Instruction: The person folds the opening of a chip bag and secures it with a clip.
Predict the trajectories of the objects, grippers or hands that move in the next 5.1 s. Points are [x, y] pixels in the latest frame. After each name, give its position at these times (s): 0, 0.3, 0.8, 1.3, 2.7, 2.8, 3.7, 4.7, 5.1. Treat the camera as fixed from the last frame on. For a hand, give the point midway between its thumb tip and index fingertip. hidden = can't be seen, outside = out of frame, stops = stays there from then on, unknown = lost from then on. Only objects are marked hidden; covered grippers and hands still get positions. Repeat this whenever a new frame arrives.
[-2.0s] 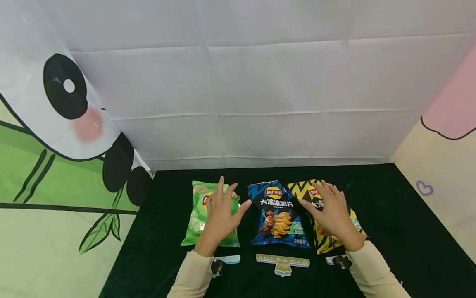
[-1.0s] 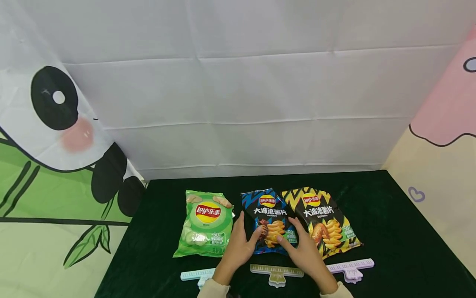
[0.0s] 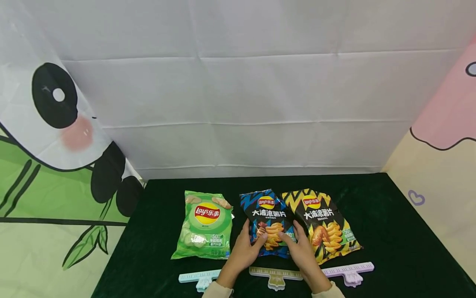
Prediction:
blue Lay's chip bag: [269, 222] [265, 221] [261, 220] [260, 220] [259, 225] [259, 227] [256, 232] stops
left hand: [250, 224] [248, 224] [244, 224] [242, 223] [242, 220] [242, 220] [226, 214] [258, 203] [257, 204]

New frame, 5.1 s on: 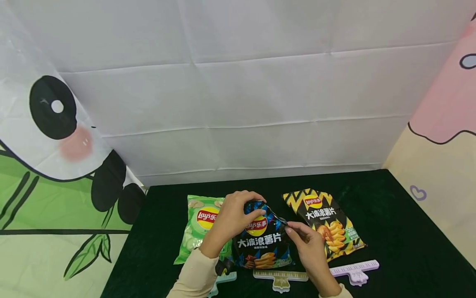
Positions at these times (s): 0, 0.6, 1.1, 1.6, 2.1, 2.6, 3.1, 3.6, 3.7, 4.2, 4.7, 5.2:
left hand: [258, 205] [257, 207] [255, 207] [254, 208] [250, 209] [249, 209] [249, 213] [247, 215] [249, 216] [252, 211] [249, 213] [251, 209]

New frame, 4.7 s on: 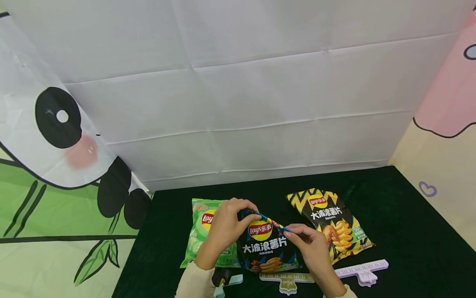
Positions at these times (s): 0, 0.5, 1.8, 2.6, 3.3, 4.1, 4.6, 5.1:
white bag clip with tan face: [288, 280] [288, 280] [286, 278] [285, 275] [285, 282] [284, 272] [286, 264] [285, 250]
right hand: [278, 228] [281, 225] [272, 278] [276, 274] [277, 281] [278, 274] [279, 262] [283, 251]

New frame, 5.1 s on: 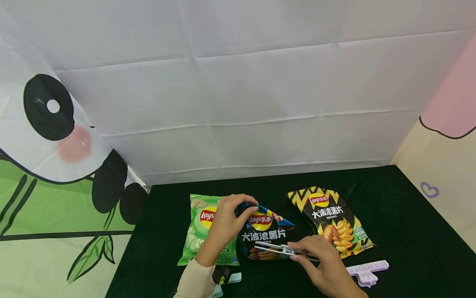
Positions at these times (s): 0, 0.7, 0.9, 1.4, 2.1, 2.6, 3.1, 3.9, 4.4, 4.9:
blue Lay's chip bag: [263, 234] [265, 234] [265, 235] [265, 236] [266, 235] [265, 229] [266, 223] [262, 207] [263, 211] [259, 213]
white bag clip with tan face: [286, 250] [282, 215] [278, 215] [275, 216] [276, 216] [278, 212] [277, 200] [268, 184] [267, 189] [266, 189]
left hand: [251, 206] [252, 201] [251, 202] [251, 204] [237, 201] [248, 233] [247, 232] [241, 210] [243, 204] [285, 210]
right hand: [284, 250] [285, 215] [281, 215] [278, 216] [279, 212] [279, 221] [283, 232] [274, 209] [281, 214] [326, 202]

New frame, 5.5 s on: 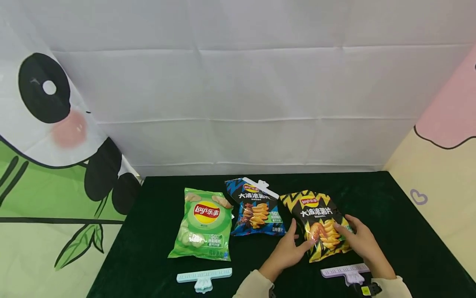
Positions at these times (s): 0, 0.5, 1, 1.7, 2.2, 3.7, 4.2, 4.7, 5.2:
yellow and black Lay's chip bag: [319, 223] [320, 223] [312, 217] [281, 226] [270, 234] [267, 245] [267, 245] stops
left hand: [297, 228] [304, 231] [293, 225] [259, 231] [247, 236] [262, 206] [262, 207] [262, 209] [264, 214]
right hand: [332, 218] [334, 221] [328, 221] [300, 229] [291, 236] [286, 224] [287, 224] [289, 227] [290, 228]

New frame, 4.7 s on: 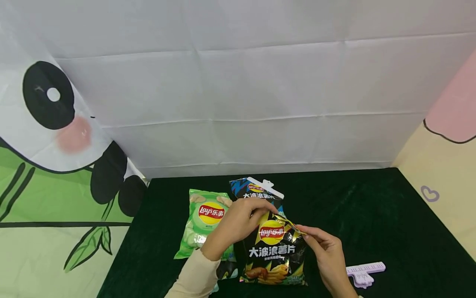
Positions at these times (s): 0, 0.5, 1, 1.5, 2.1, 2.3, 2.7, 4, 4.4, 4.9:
purple bag clip: [361, 272] [361, 272] [361, 272] [361, 272] [359, 273] [358, 273] [350, 264] [301, 231] [293, 234] [287, 233]
left hand: [266, 210] [268, 214] [270, 218] [270, 218] [269, 219] [269, 219] [269, 219] [268, 221] [262, 217] [260, 209]

